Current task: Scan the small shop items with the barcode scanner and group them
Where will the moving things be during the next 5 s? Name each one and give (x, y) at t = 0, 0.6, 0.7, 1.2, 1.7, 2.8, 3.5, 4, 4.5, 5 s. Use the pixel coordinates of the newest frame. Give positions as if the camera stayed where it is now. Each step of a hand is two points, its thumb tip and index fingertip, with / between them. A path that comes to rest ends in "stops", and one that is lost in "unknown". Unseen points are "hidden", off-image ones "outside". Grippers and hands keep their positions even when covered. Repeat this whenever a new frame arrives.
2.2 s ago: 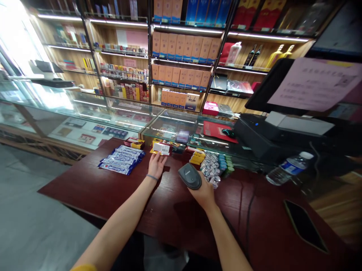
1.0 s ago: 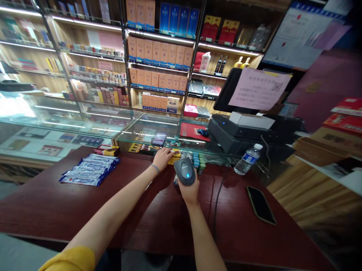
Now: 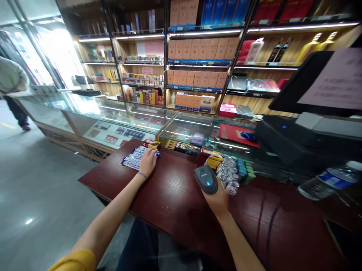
gray handheld barcode scanner: (206, 179) (204, 179) (204, 179) (209, 179) (205, 177) (227, 176) (243, 177) (238, 177) (211, 177) (207, 178)
small yellow and dark red box: (152, 146) (153, 145) (153, 145) (166, 139) (178, 153) (196, 144) (217, 155) (214, 153) stops
left hand: (156, 156)/(158, 150) (151, 148)/(158, 143) (151, 147)/(158, 144) (163, 143)/(162, 142) (176, 157)/(174, 156) (195, 147)/(193, 143) (214, 159)/(220, 157) (203, 158)/(209, 154) (156, 153)/(159, 148) (151, 148)/(156, 144)
right hand: (204, 184)/(209, 176) (203, 182)/(206, 176) (203, 182)/(206, 176) (206, 183)/(211, 175) (205, 184)/(209, 172) (220, 180)/(230, 173) (232, 178)/(244, 176) (227, 179)/(239, 176) (204, 182)/(210, 175) (203, 182)/(207, 176)

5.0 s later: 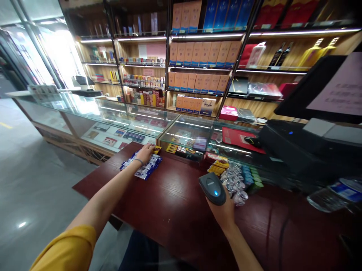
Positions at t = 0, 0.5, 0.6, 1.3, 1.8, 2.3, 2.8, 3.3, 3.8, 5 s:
gray handheld barcode scanner: (213, 188) (210, 187) (211, 185) (205, 184) (207, 185) (236, 182) (260, 185) (257, 183) (224, 180) (215, 182)
small yellow and dark red box: (154, 149) (155, 149) (155, 148) (179, 159) (180, 159) (197, 150) (220, 159) (222, 159) (219, 158) (219, 158)
left hand: (151, 152)/(157, 148) (154, 152)/(159, 148) (155, 151)/(159, 148) (178, 163)/(176, 162) (178, 162)/(176, 161) (197, 155)/(196, 150) (221, 165)/(227, 163) (218, 164)/(225, 161) (171, 159)/(173, 155) (153, 150)/(155, 147)
right hand: (208, 192)/(212, 186) (207, 192)/(211, 185) (207, 192)/(212, 184) (204, 192)/(209, 180) (206, 194)/(209, 185) (231, 190)/(240, 179) (252, 190)/(259, 184) (248, 188)/(255, 181) (216, 185)/(220, 179) (208, 188)/(214, 180)

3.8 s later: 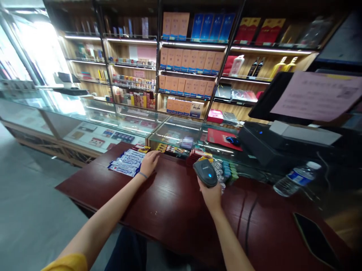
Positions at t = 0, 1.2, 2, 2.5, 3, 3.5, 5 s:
gray handheld barcode scanner: (205, 172) (198, 175) (194, 177) (192, 180) (215, 176) (239, 176) (208, 169)
small yellow and dark red box: (143, 149) (144, 146) (164, 154) (167, 155) (185, 146) (207, 155) (201, 153)
left hand: (159, 157)/(162, 152) (142, 148)/(145, 146) (165, 159)/(161, 162) (166, 158)/(163, 159) (183, 149)/(182, 148) (213, 155)/(208, 156) (161, 159)/(160, 155)
right hand: (198, 177)/(202, 172) (192, 180)/(197, 174) (192, 184)/(197, 174) (191, 186)/(193, 177) (208, 181)/(215, 173) (231, 179)/(234, 175) (199, 175)/(203, 170)

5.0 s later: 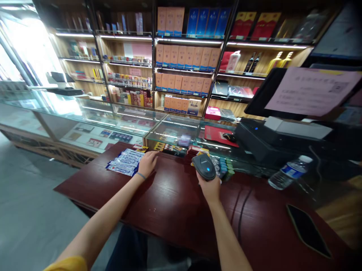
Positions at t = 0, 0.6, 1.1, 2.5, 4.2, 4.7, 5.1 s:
gray handheld barcode scanner: (204, 166) (192, 173) (193, 176) (193, 176) hidden (188, 181) (190, 180)
blue and white stick packet: hidden (120, 169) (119, 170) (165, 156) (181, 166) stops
blue and white stick packet: hidden hidden hidden hidden (119, 169) (119, 173) (125, 163)
left hand: (158, 158)/(157, 154) (121, 169)/(125, 163) (125, 166)/(127, 162) (164, 159)/(165, 156) (135, 171)/(139, 166) (127, 174)/(127, 172) (128, 162)/(131, 164)
right hand: (195, 172)/(200, 167) (186, 179)/(190, 176) (187, 182)/(192, 176) (190, 182)/(194, 173) unknown

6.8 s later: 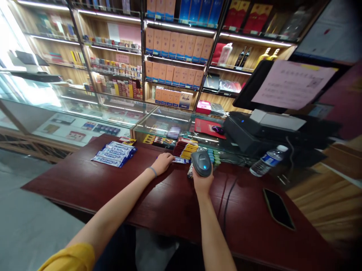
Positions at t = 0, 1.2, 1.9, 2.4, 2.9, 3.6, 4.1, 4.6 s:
gray handheld barcode scanner: (201, 163) (183, 168) (172, 174) (174, 172) (176, 167) (185, 166) (207, 163) (204, 163)
blue and white stick packet: (179, 160) (166, 160) (166, 160) (166, 160) (166, 160) (166, 160) hidden hidden
blue and white stick packet: hidden (104, 160) (104, 160) (108, 145) (148, 153) (151, 153) (178, 162) (184, 160)
left hand: (171, 162)/(175, 161) (131, 159)/(137, 154) (112, 160)/(116, 157) (111, 147)/(114, 145) (149, 150)/(151, 153) (153, 153)/(155, 152) (174, 164)/(177, 165) (177, 162)/(181, 162)
right hand: (193, 166)/(203, 161) (176, 174)/(183, 163) (170, 180)/(174, 168) (172, 178)/(175, 166) (175, 175)/(180, 162) (181, 172)/(188, 163) (197, 166)/(206, 162) (195, 167)/(204, 163)

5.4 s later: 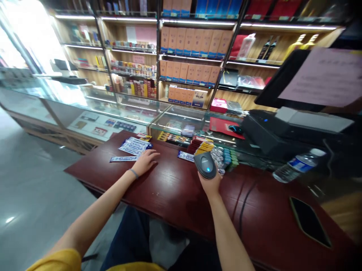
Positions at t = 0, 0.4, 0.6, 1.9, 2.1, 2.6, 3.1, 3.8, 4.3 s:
gray handheld barcode scanner: (205, 165) (186, 171) (178, 175) (188, 167) (194, 164) (219, 162) (220, 163) (218, 163) (197, 166)
blue and white stick packet: (124, 159) (124, 160) (125, 160) (169, 149) (171, 148) (192, 162) (197, 161) (197, 161) (184, 157)
left hand: (156, 161)/(160, 155) (124, 162)/(126, 156) (124, 162)/(126, 156) (168, 149)/(169, 151) (169, 150)/(170, 150) (185, 162)/(189, 161) (189, 160)/(193, 160) (191, 161)/(194, 160) (159, 155)/(163, 152)
right hand: (198, 169)/(207, 162) (184, 176)/(187, 168) (180, 179)/(181, 171) (189, 173)/(192, 165) (193, 171)/(198, 162) (211, 166)/(221, 163) (212, 166)/(221, 163) (210, 166)/(220, 162) (193, 170)/(199, 163)

